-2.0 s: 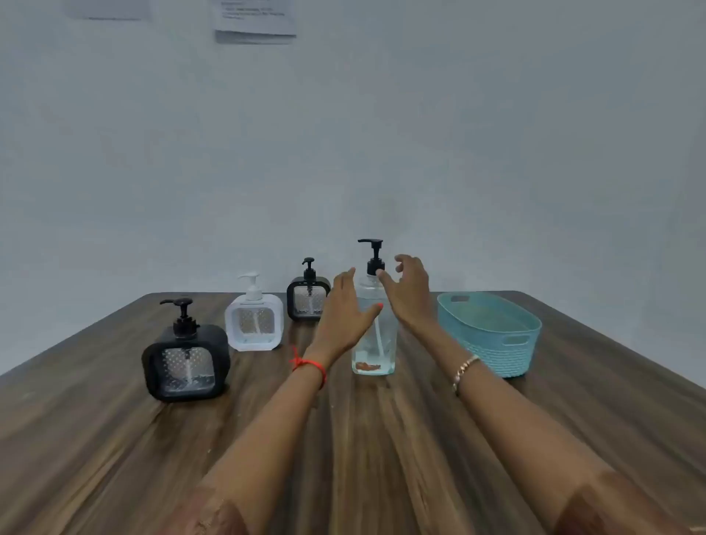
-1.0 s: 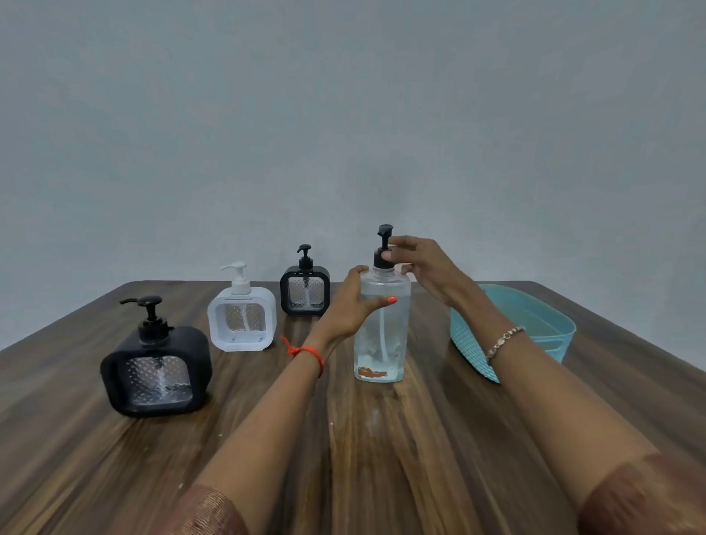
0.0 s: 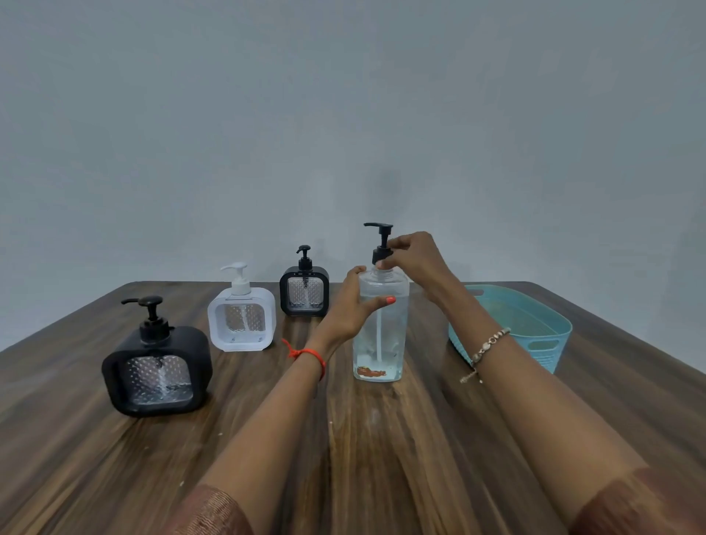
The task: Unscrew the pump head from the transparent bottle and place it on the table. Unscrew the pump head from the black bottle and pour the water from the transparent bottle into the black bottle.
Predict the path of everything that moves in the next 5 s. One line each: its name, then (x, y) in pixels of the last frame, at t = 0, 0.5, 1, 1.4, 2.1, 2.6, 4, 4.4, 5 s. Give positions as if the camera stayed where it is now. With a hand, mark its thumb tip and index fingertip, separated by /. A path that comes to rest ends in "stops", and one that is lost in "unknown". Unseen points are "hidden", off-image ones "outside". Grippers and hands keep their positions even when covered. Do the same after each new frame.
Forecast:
black pump head with long clear tube: (383, 254) (383, 253) (387, 241) (420, 191) (511, 134) (454, 367) (406, 388) stops
black square bottle: (158, 372) (158, 372) (158, 372) (158, 372) (158, 372) (158, 372) (158, 372) (170, 376) (282, 367)
black pump head with short tube: (153, 327) (153, 327) (153, 327) (153, 327) (153, 327) (153, 327) (153, 327) (171, 323) (283, 311)
left hand: (392, 294)/(370, 268) (393, 295)/(370, 268) (394, 295)/(369, 266) (394, 296)/(369, 267) (394, 297)/(361, 266) (393, 307)/(383, 280) (137, 346)/(98, 315) (166, 368)/(155, 340) (276, 359)/(271, 333)
right hand: (379, 265)/(383, 250) (378, 264)/(377, 256) (369, 244)/(378, 249) (406, 189)/(407, 193) (492, 127)/(487, 132) (454, 376)/(436, 339) (140, 332)/(172, 311) (145, 333)/(167, 334) (263, 329)/(277, 329)

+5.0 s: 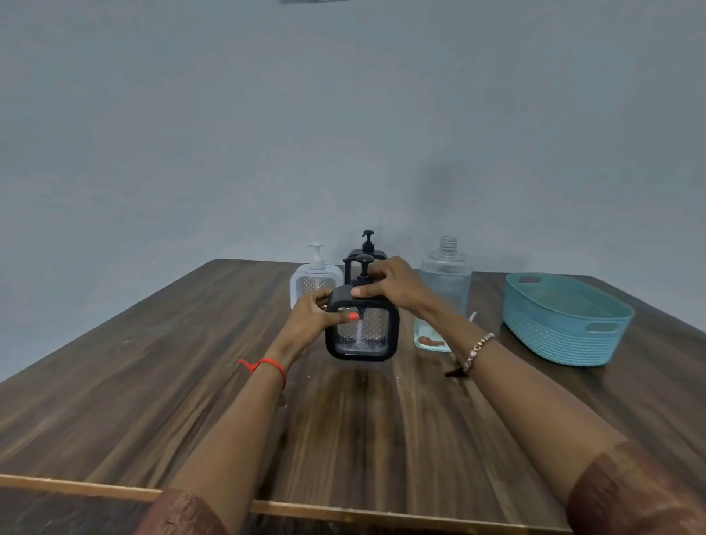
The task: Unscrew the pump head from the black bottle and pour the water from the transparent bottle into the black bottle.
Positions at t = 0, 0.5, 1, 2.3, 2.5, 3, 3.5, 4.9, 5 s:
tall transparent bottle: (442, 300) (442, 300) (442, 300) (442, 300) (442, 300) (442, 300) (442, 303) (475, 279) (474, 279)
black square bottle: (362, 325) (381, 329) (375, 321) (349, 314) (355, 315) (373, 306) (379, 300) (383, 279) (383, 280)
black pump head with short tube: (363, 280) (387, 281) (384, 274) (407, 350) (408, 379) (436, 396) stops
left hand: (357, 319)/(351, 298) (376, 314)/(373, 300) (374, 305)/(367, 288) (343, 295)/(331, 286) (351, 294)/(339, 288) (373, 292)/(357, 286) (378, 289)/(364, 277) (404, 269)/(365, 263) (405, 270)/(366, 266)
right hand: (349, 293)/(360, 294) (387, 287)/(377, 276) (368, 280)/(378, 278) (407, 354)/(389, 337) (420, 372)/(384, 358) (449, 293)/(481, 263) (425, 291)/(447, 268) (441, 281)/(447, 236) (442, 281)/(447, 236)

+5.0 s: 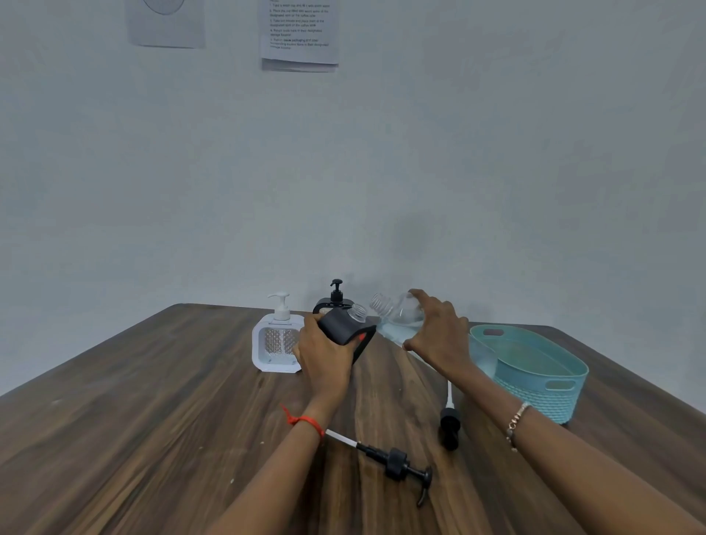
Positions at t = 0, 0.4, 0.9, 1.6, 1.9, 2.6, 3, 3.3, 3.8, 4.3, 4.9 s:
tall transparent bottle: (436, 335) (438, 337) (438, 336) (444, 334) stops
black square bottle: (345, 335) (348, 337) (349, 339) (353, 343) (353, 344) (355, 346) (356, 347) (358, 348) (357, 352) stops
left hand: (367, 326)/(328, 321) (368, 331)/(333, 325) (371, 335)/(335, 330) (378, 338)/(339, 329) (378, 339)/(338, 331) (380, 340)/(341, 333) (380, 340)/(341, 333) (380, 343)/(341, 334) (379, 345)/(339, 337) (376, 347)/(338, 339) (375, 349)/(336, 341)
right hand: (404, 337)/(409, 292) (399, 336)/(407, 293) (407, 332)/(405, 291) (416, 330)/(408, 288) (415, 331)/(409, 289) (424, 331)/(410, 288) (426, 332)/(410, 289) stops

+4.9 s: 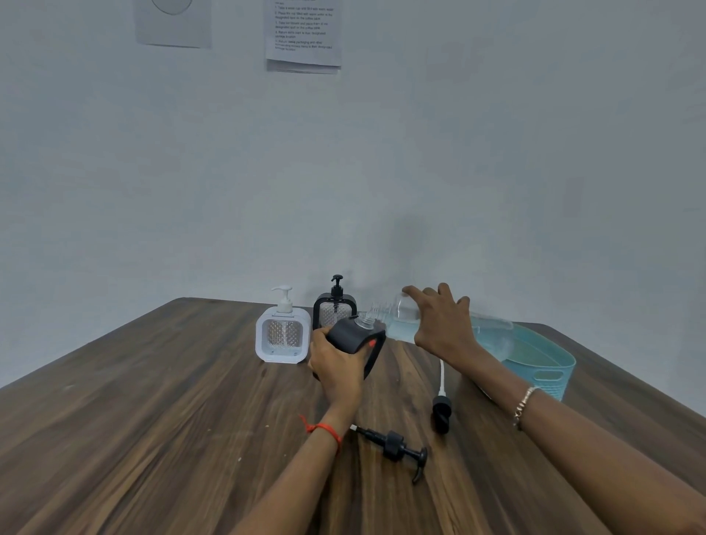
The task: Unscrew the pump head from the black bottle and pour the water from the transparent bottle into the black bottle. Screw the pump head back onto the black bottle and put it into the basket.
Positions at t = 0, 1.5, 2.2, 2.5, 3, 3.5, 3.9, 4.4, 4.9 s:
tall transparent bottle: (445, 324) (440, 330) (392, 337) (385, 340) (408, 366) stops
black square bottle: (355, 345) (352, 349) (334, 354) (333, 352) (337, 350) (344, 354) (354, 359) (367, 362) (364, 364)
black pump head with short tube: (394, 446) (394, 446) (394, 446) (394, 446) (399, 445) (439, 282) (405, 261) (367, 302) (365, 315)
left hand: (374, 339)/(338, 331) (371, 338)/(336, 330) (336, 340)/(318, 330) (335, 339)/(316, 327) (338, 334)/(321, 325) (345, 337)/(325, 327) (354, 345)/(335, 329) (367, 346)/(348, 331) (362, 351)/(345, 336)
right hand: (426, 325)/(405, 285) (419, 340)/(407, 292) (381, 343)/(394, 311) (381, 345)/(389, 309) (374, 450)/(388, 425) (444, 289)/(432, 289) (415, 272)/(404, 284) (370, 313)/(361, 314) (401, 298)/(381, 300)

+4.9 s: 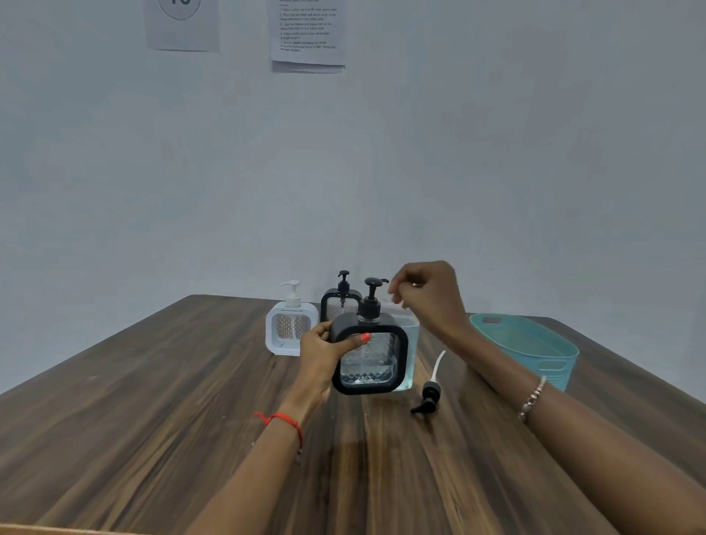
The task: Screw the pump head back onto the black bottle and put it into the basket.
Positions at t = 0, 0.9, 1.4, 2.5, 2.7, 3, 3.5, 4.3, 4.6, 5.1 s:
black square bottle: (370, 354) (371, 354) (374, 354) (374, 354) (375, 354) (378, 357) (387, 361) (465, 341) (516, 314) (536, 336)
black pump head with short tube: (370, 307) (370, 305) (373, 307) (382, 306) (378, 304) (382, 308) (392, 312) (470, 297) (522, 273) (544, 302)
left hand: (368, 342)/(351, 327) (368, 337)/(354, 324) (371, 338)/(356, 323) (383, 340)/(358, 326) (376, 339)/(358, 324) (379, 342)/(363, 325) (388, 349)/(371, 334) (467, 324)/(460, 310) (505, 303)/(508, 291) (532, 324)/(526, 307)
right hand: (404, 290)/(385, 291) (378, 313)/(373, 295) (379, 308)/(379, 304) (364, 306)/(380, 311) (367, 317)/(368, 304) (365, 319)/(370, 307) (373, 311)/(380, 323) (496, 339)/(490, 317) (549, 311)/(544, 289) (572, 334)/(573, 317)

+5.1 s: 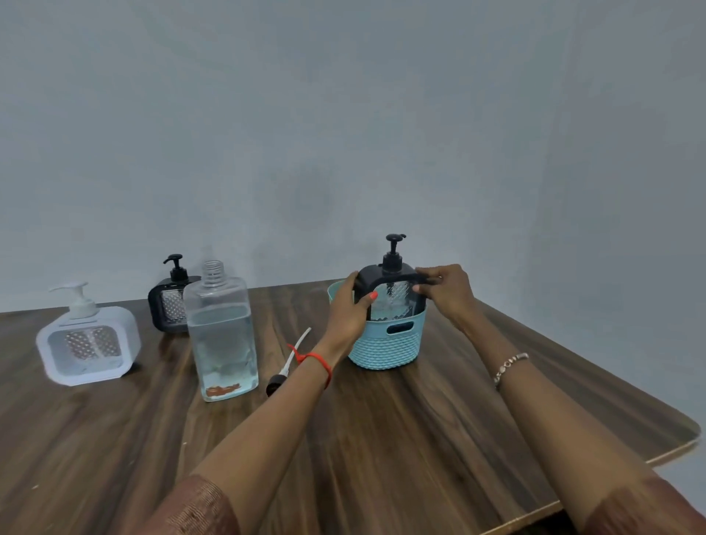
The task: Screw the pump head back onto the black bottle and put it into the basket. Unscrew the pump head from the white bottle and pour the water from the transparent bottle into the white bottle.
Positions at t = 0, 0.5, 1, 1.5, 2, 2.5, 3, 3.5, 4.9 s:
black square bottle: (390, 297) (388, 313) stops
black pump head with short tube: (392, 260) (387, 291) stops
white square pump bottle: (90, 345) (90, 345) (90, 345) (90, 345) (90, 345) (89, 345) (84, 361) (80, 392) (81, 383)
left hand: (374, 288)/(370, 269) (370, 309)/(366, 304) (373, 310)/(363, 296) (189, 266)/(202, 264) (50, 343)/(54, 345) (75, 335)/(77, 330) (73, 349)/(56, 336) (49, 384)/(67, 353) (49, 379)/(45, 356)
right hand: (417, 291)/(419, 272) (410, 312)/(407, 301) (405, 305)/(401, 309) (205, 254)/(204, 268) (78, 347)/(104, 330) (92, 322)/(102, 311) (47, 326)/(72, 331) (37, 348)/(56, 354) (21, 338)/(67, 332)

